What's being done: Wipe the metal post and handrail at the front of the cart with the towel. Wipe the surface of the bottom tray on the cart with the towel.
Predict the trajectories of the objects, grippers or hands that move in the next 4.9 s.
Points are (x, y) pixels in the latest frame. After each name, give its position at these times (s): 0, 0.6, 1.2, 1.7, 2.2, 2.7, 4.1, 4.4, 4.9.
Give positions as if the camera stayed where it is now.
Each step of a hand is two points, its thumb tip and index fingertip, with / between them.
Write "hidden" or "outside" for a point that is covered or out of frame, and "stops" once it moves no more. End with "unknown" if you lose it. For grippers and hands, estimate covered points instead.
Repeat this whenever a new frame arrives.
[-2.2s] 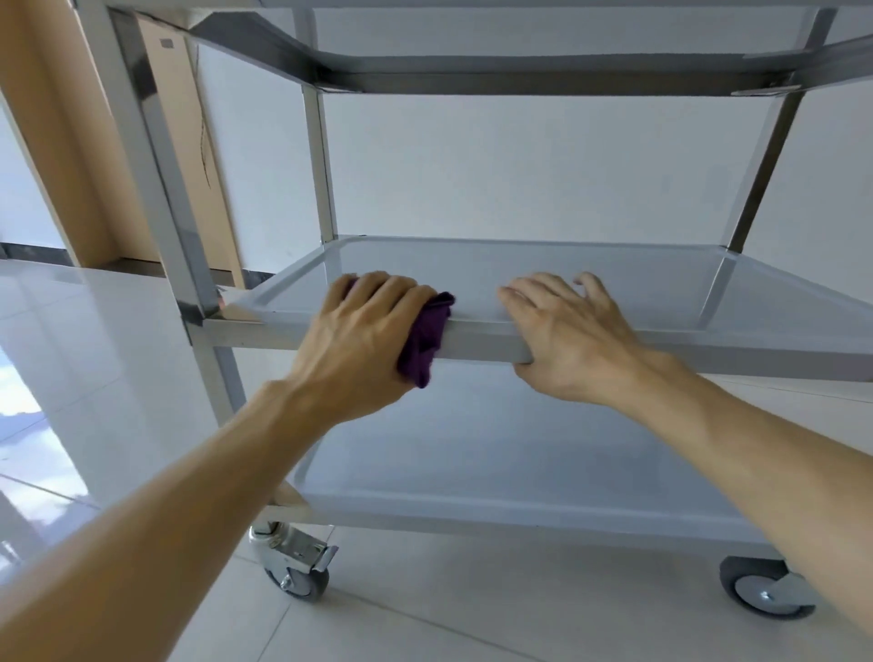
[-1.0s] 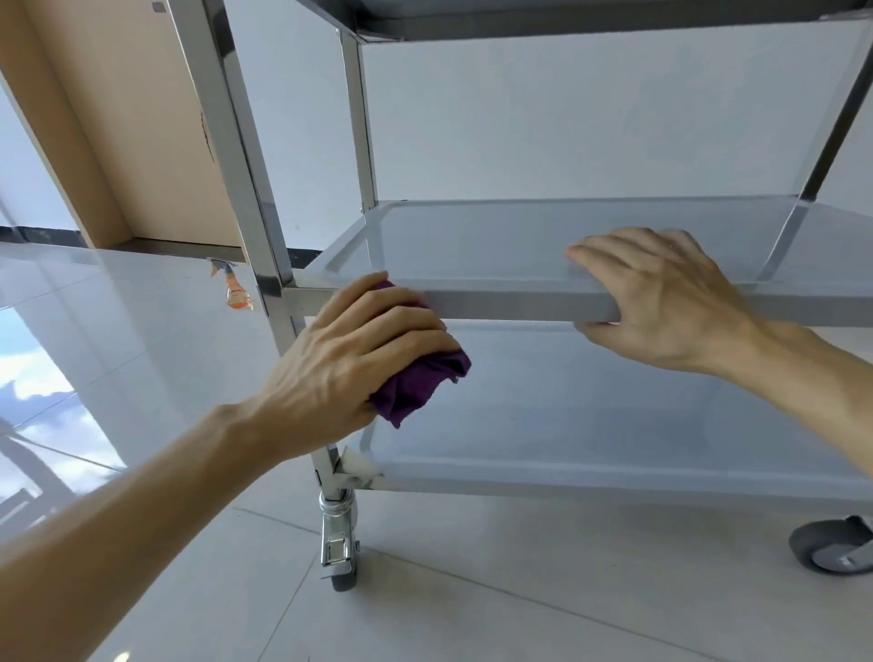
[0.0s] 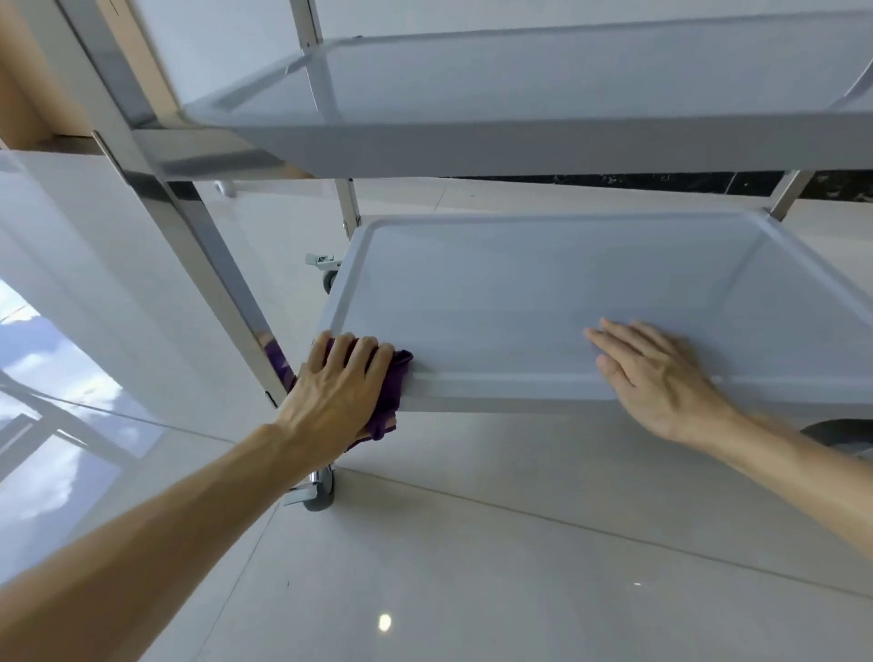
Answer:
purple towel: (386, 392) (481, 392) (507, 383) (531, 380) (773, 383) (732, 382) hidden hidden hidden
three-tier metal cart: (559, 157) (559, 157) (559, 157) (559, 157) (559, 157) (559, 157) (559, 157) (559, 157) (603, 86)
left hand: (395, 409)/(381, 356) (470, 456)/(473, 316) (392, 418)/(409, 344) (464, 391)/(475, 351) (470, 392)/(495, 359) (510, 397)/(569, 353) unknown
right hand: (604, 360)/(592, 331) (596, 354)/(594, 324) (516, 443)/(485, 362) (510, 427)/(502, 348) (746, 425)/(739, 334) (716, 421)/(696, 335) unknown

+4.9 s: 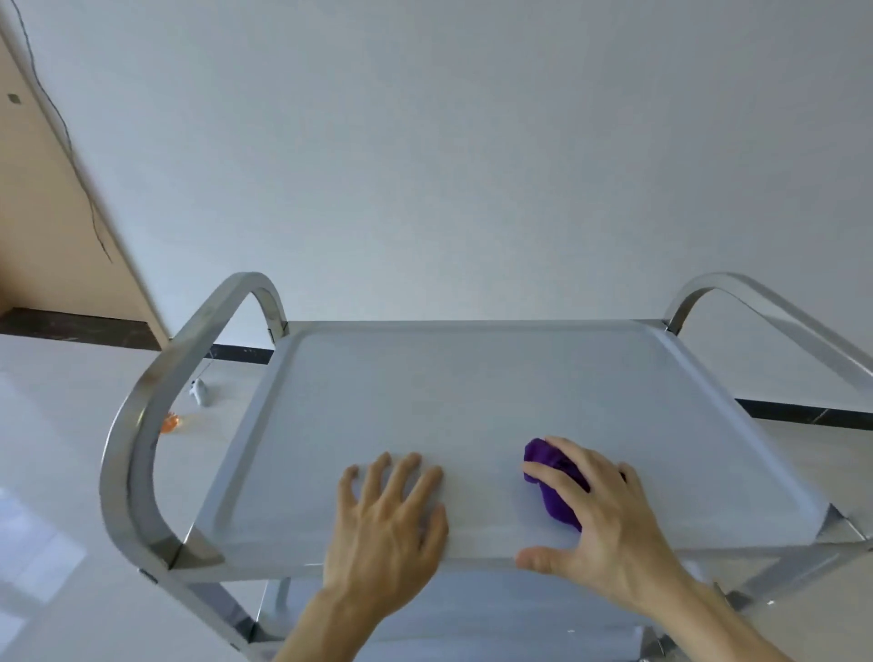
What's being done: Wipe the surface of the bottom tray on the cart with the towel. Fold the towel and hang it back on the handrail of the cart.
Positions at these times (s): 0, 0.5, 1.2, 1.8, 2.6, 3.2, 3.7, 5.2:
purple towel: (557, 480) (518, 390) (487, 298) (473, 279) (472, 198) (457, 162) (438, 169) (395, 147)
three-tier metal cart: (484, 457) (470, 416) (453, 338) (448, 307) (452, 271) stops
left hand: (431, 517)/(430, 487) (418, 412)/(419, 397) (412, 310)/(413, 308) (404, 294)/(407, 293) (436, 207)/(444, 201) (447, 147)/(441, 163) (400, 157)/(393, 167) (311, 157)/(331, 152)
right hand: (516, 560)/(526, 476) (475, 436)/(492, 390) (455, 318)/(467, 298) (445, 298)/(455, 276) (468, 196)/(471, 178) (478, 150)/(481, 147) (475, 161)/(480, 160) (471, 122)/(465, 127)

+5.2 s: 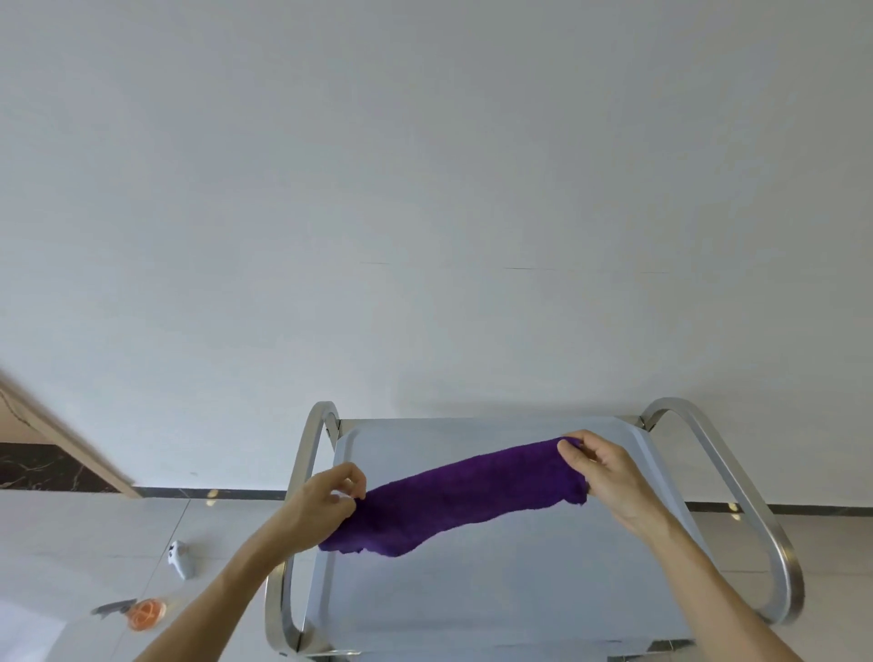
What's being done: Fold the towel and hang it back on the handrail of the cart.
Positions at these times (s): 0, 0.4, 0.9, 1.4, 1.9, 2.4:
purple towel: (457, 494) (455, 494) (331, 516) (296, 463) (296, 497) (292, 507)
left hand: (333, 504)/(363, 500) (349, 501)/(367, 497) (221, 483)/(224, 471) (202, 431)/(219, 419) (193, 540)/(206, 527) (271, 487)/(299, 499)
right hand: (560, 443)/(553, 454) (554, 440)/(547, 453) (460, 442)/(453, 452) (394, 417)/(387, 422) (398, 524)/(377, 511) (318, 483)/(299, 502)

